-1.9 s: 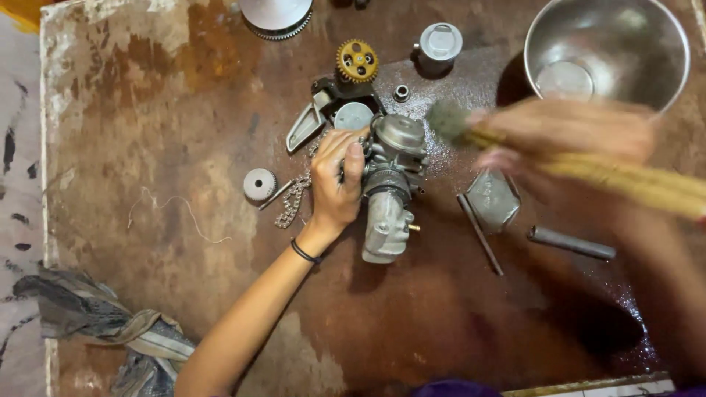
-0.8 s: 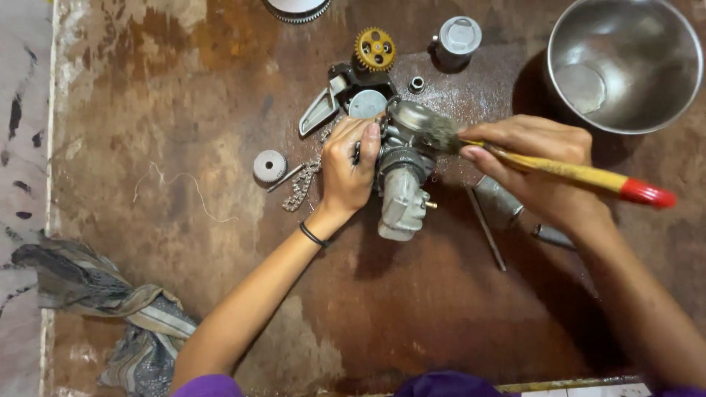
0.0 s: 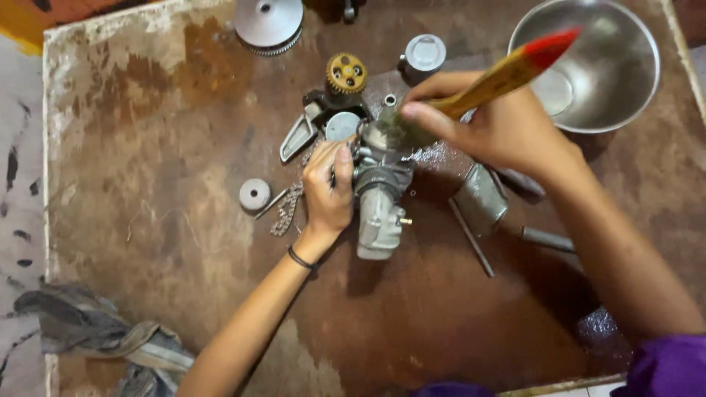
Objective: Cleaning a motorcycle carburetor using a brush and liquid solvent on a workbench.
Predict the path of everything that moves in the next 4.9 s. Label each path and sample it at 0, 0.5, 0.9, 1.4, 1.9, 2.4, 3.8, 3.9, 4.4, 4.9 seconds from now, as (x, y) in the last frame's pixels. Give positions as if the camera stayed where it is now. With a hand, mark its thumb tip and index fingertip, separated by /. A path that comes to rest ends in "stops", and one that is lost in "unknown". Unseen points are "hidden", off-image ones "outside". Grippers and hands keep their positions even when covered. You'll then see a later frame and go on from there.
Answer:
yellow paintbrush with red tip: (480, 93) (431, 53) (416, 52) (409, 54) (436, 49) (460, 214) (491, 201) (502, 234) (512, 274) (501, 264)
right hand: (409, 121)/(408, 106) (392, 63)/(395, 77) (383, 59)/(388, 76) (378, 50)/(383, 74) (397, 52)/(394, 80) (401, 191)/(395, 171) (423, 195)/(418, 171) (426, 203)/(423, 180) (432, 235)/(429, 211) (427, 248)/(416, 219)

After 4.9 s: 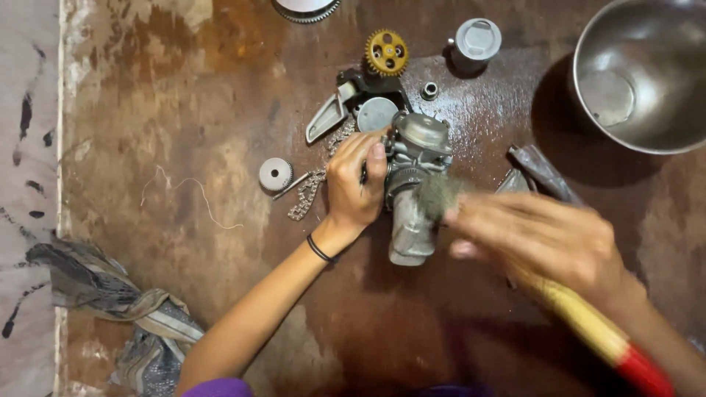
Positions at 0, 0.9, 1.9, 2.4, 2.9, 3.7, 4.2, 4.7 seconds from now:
yellow paintbrush with red tip: (541, 287) (514, 325) (542, 256) (535, 235) (537, 193) (543, 141) (405, 91) (424, 99)
left hand: (378, 144)/(384, 129) (379, 150)/(385, 135) (379, 151)/(382, 139) (378, 152)/(384, 138) (378, 150)/(384, 136) (384, 152)/(389, 133) stops
right hand: (455, 255)/(449, 225) (437, 257)/(434, 231) (446, 225)/(444, 201) (449, 197)/(447, 172) (454, 191)/(453, 169) (461, 163)/(462, 146) (377, 129)/(440, 128) (397, 131)/(438, 136)

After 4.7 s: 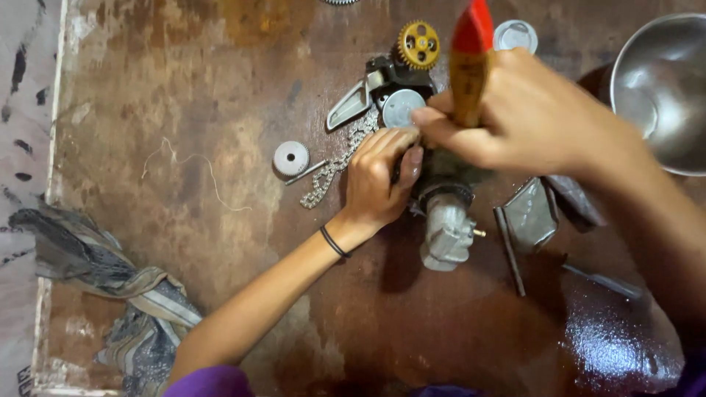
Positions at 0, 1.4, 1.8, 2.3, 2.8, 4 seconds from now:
yellow paintbrush with red tip: (466, 97) (586, 205) (569, 177) (559, 271) (570, 262) (637, 37)
right hand: (435, 127)/(473, 137) (521, 162)/(515, 182) (521, 150)/(516, 165) (517, 180)/(504, 188) (519, 179)/(503, 184) (562, 9)/(519, 50)

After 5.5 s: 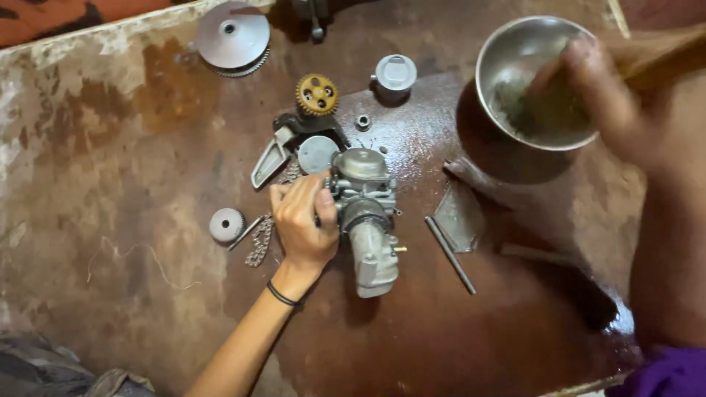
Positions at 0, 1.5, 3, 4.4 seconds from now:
yellow paintbrush with red tip: (623, 71) (463, 148) (507, 231) (491, 218)
right hand: (524, 82)/(511, 89) (400, 179)/(405, 169) (441, 205)/(434, 209) (416, 247)/(411, 235)

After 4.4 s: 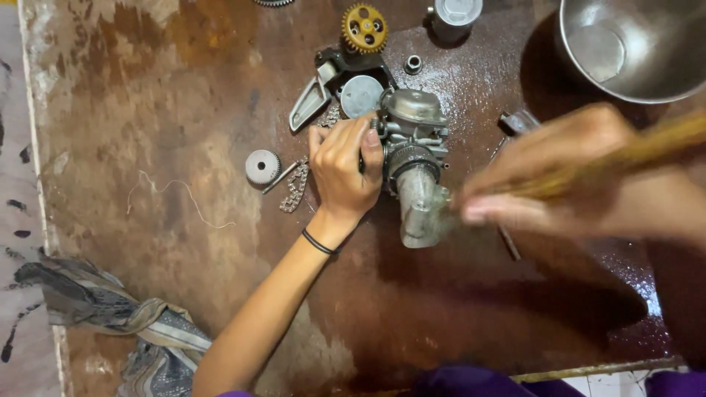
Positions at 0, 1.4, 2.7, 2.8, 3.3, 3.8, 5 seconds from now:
yellow paintbrush with red tip: (585, 174) (406, 124) (580, 136) (589, 103) (590, 147) (581, 170) (524, 376)
gray metal carburetor: (415, 165) (433, 205) (421, 170) (425, 160) (415, 163) (415, 167) (421, 159)
right hand: (480, 203)/(473, 190) (380, 185)/(405, 167) (510, 117)/(488, 142) (517, 101)/(494, 125) (512, 133)/(499, 155) (490, 144)/(473, 162) (447, 324)/(448, 297)

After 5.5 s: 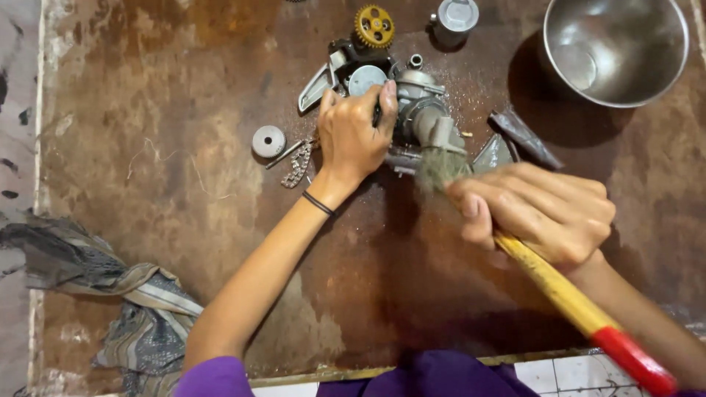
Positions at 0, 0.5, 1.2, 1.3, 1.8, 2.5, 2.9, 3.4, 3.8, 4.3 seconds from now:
yellow paintbrush with red tip: (537, 270) (587, 197) (515, 233) (548, 254) (609, 143) (604, 63) (590, 54) (582, 76) (593, 72) (599, 77)
gray metal carburetor: (426, 124) (422, 113) (429, 102) (429, 108) (412, 106) (414, 105) (405, 98) (401, 101) (401, 108) (404, 110)
left hand: (393, 92)/(387, 95) (391, 77)/(379, 110) (392, 71)/(377, 101) (389, 72)/(375, 103) (383, 71)/(372, 102) (392, 92)/(398, 49) (424, 109)/(402, 40) (424, 104)/(412, 40) (420, 119)/(413, 56) (419, 124)/(417, 52)
right hand: (479, 171)/(461, 184) (541, 127)/(515, 137) (453, 175)/(465, 163) (471, 166)/(483, 152) (513, 120)/(517, 100) (511, 51)/(504, 42) (492, 48)/(487, 44) (489, 44)/(468, 60) (544, 25)/(498, 44) (520, 28)/(485, 50)

